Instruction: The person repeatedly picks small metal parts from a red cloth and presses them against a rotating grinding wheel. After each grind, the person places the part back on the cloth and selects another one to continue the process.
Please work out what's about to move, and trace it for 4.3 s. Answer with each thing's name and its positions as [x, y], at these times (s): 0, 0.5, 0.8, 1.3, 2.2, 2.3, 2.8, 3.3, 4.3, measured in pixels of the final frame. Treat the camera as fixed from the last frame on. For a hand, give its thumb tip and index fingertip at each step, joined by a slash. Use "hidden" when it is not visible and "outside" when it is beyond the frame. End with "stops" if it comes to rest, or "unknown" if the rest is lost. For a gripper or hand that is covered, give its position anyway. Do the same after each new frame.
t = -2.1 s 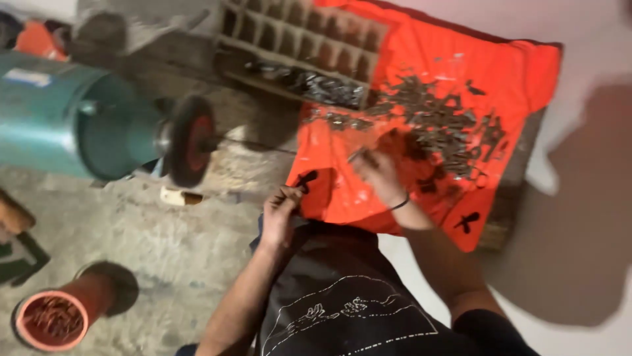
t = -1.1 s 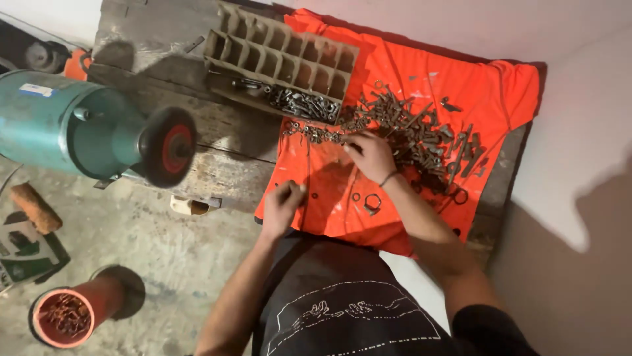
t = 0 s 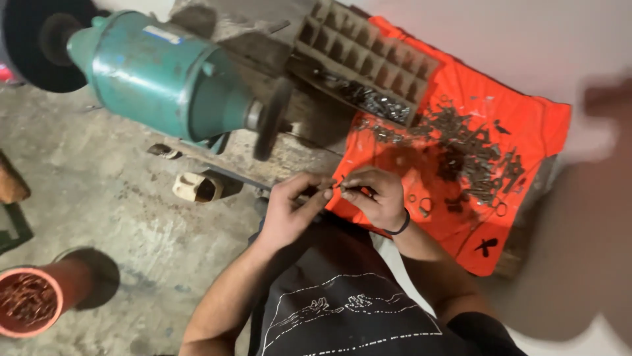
small metal part: [337, 185] [301, 187] [291, 181] [307, 174] [314, 173] [313, 174] [301, 186] [296, 182] [286, 172]
left hand: [328, 191]/[328, 183] [300, 193]/[302, 189] [290, 188]/[285, 171] [305, 179]/[309, 175] [313, 179]/[316, 176] [312, 180]/[316, 176] [300, 197]/[303, 188] [296, 191]/[298, 184] [283, 175]/[288, 176]
right hand: [344, 193]/[349, 184] [305, 189]/[307, 181] [301, 182]/[297, 183] [307, 175]/[304, 176] [314, 173]/[310, 175] [314, 174]/[309, 175] [303, 188]/[303, 186] [295, 184]/[298, 177] [286, 172]/[288, 166]

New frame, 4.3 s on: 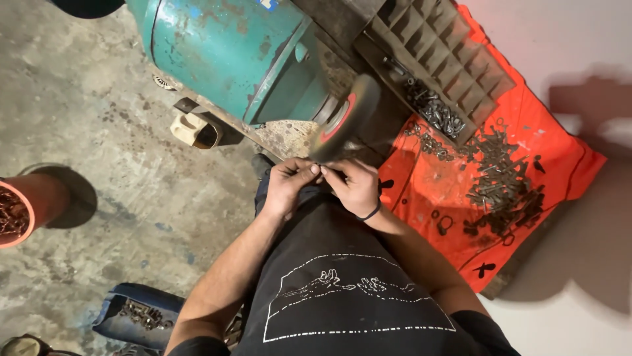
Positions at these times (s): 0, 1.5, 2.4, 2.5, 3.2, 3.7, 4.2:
small metal part: [320, 165] [323, 167] [321, 165] [320, 167] [317, 179] [318, 164] [317, 163]
left hand: [313, 166]/[316, 168] [315, 169]/[315, 168] [315, 173]/[314, 169] [313, 177]/[314, 169] [308, 190]/[311, 176] [309, 173]/[310, 168] [308, 161]/[311, 165]
right hand: [324, 168]/[328, 163] [329, 165]/[324, 172] [331, 163]/[324, 168] [327, 167]/[319, 176] [323, 180]/[321, 176] [324, 169]/[318, 168] [326, 163]/[322, 162]

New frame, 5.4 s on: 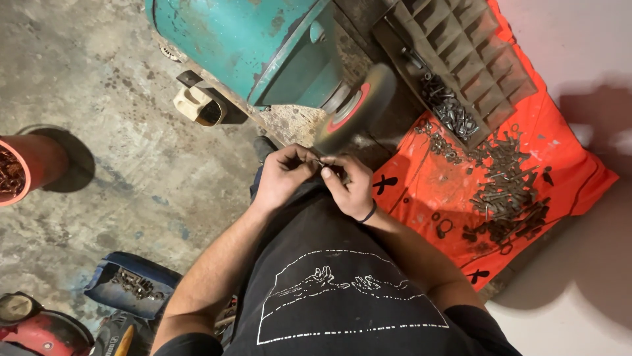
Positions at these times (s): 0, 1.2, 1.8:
right hand: [326, 168]/[327, 158] [334, 156]/[328, 159] [334, 155]/[327, 159]

